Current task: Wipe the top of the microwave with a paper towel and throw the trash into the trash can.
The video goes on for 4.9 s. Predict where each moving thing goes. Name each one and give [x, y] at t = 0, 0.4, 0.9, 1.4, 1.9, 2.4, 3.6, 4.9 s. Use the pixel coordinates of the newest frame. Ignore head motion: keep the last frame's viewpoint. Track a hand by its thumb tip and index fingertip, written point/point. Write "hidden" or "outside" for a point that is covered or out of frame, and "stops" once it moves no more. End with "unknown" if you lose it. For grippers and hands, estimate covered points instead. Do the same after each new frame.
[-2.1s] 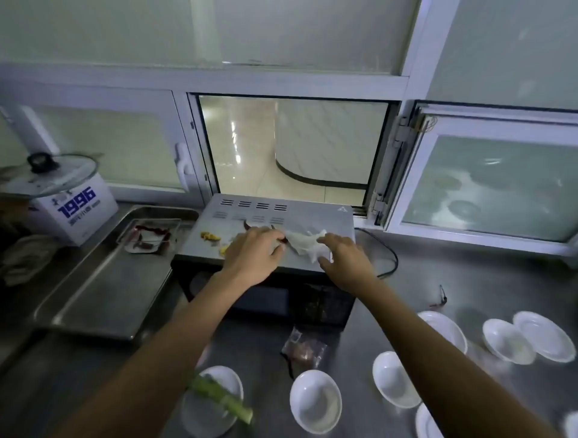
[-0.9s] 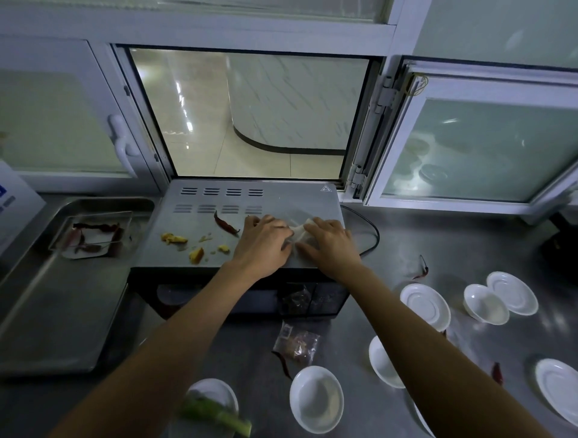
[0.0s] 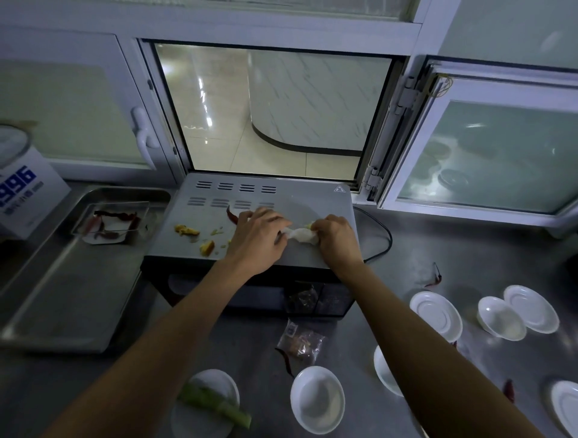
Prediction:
white paper towel: [301, 236] [303, 246] [285, 260] [291, 264] [310, 270] [470, 378] outside outside
left hand: [283, 234]/[286, 224] [275, 241]/[279, 231] [242, 266]/[241, 250] [249, 259]/[252, 253] [265, 261]/[269, 257] [417, 338]/[415, 337] outside outside
right hand: [321, 235]/[316, 232] [323, 238]/[319, 236] [309, 251]/[299, 247] [311, 257]/[303, 252] [332, 267]/[322, 261] [510, 401]/[492, 380] outside outside

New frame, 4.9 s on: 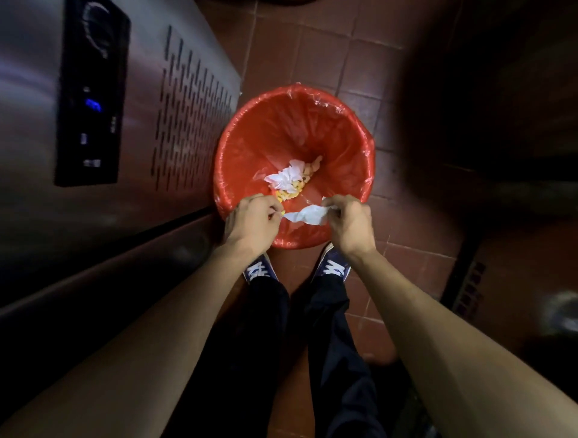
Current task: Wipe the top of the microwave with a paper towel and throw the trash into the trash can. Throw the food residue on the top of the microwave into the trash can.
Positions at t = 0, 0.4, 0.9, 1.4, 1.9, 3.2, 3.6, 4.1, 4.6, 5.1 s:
white paper towel: [309, 215] [318, 201] [291, 178] stops
left hand: [276, 213]/[284, 212] [275, 207]/[278, 202] [267, 203]/[272, 198] [243, 246]/[249, 212] unknown
right hand: [338, 214]/[324, 204] [328, 204]/[322, 193] [312, 204]/[316, 190] [331, 235]/[333, 195] unknown

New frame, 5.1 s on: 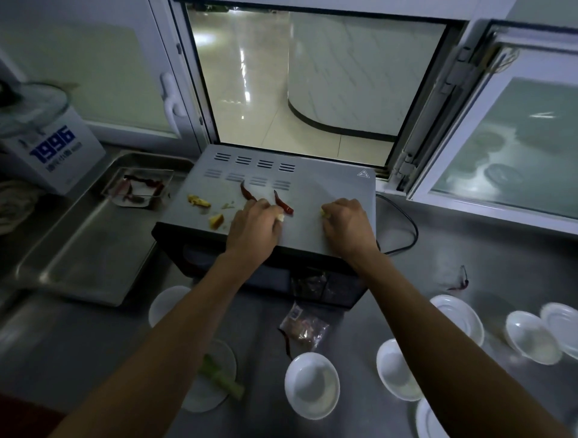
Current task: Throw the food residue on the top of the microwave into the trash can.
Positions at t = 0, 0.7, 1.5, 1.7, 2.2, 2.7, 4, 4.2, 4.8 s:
pale garlic clove: [280, 217] [283, 217] [299, 228] hidden hidden hidden outside outside outside
small yellow food chunk: [323, 212] [328, 221] [335, 233] [359, 254] [547, 418] hidden hidden hidden hidden
left hand: [276, 218]/[278, 213] [271, 217]/[281, 214] [296, 227]/[302, 226] [323, 238]/[328, 237] [486, 359]/[494, 361] outside outside outside outside
right hand: [330, 216]/[327, 216] [326, 214]/[325, 211] [343, 235]/[337, 232] [369, 260]/[363, 254] [556, 432]/[551, 416] outside outside outside outside

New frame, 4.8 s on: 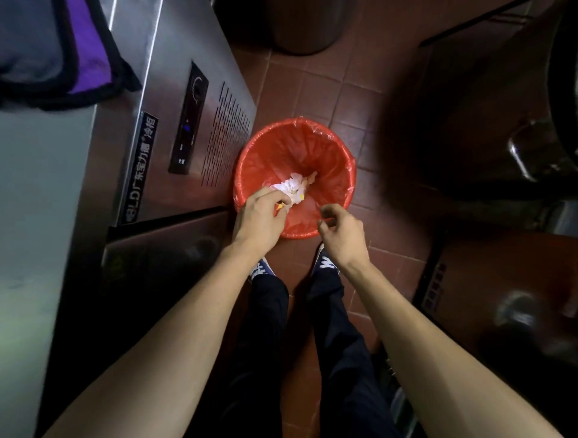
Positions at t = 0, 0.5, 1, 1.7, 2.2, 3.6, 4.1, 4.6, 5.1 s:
left hand: [285, 210]/[290, 205] [286, 221]/[285, 207] [280, 223]/[272, 186] unknown
right hand: [324, 222]/[320, 210] [326, 227]/[321, 209] [330, 211]/[319, 172] unknown

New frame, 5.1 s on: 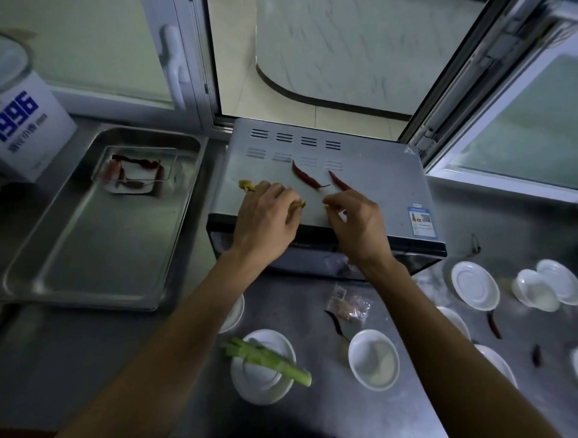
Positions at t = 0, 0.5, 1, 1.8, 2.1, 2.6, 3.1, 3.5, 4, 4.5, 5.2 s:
orange-yellow food scrap: [299, 204] [397, 239] [577, 395] outside outside outside outside outside outside stops
tiny yellow food bit: [325, 205] [440, 258] outside outside outside outside outside outside outside hidden hidden
left hand: [296, 209]/[292, 204] [404, 246]/[399, 237] outside outside outside outside outside outside outside outside outside
right hand: [330, 207]/[325, 201] [444, 260]/[440, 251] outside outside outside outside outside outside outside outside outside

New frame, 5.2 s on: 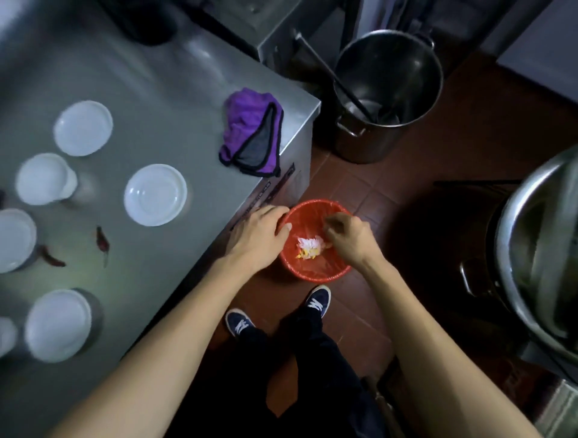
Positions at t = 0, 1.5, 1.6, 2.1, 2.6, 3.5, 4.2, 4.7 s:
left hand: [289, 222]/[287, 206] outside outside outside outside outside outside outside
right hand: [329, 230]/[324, 221] outside outside outside outside outside outside outside

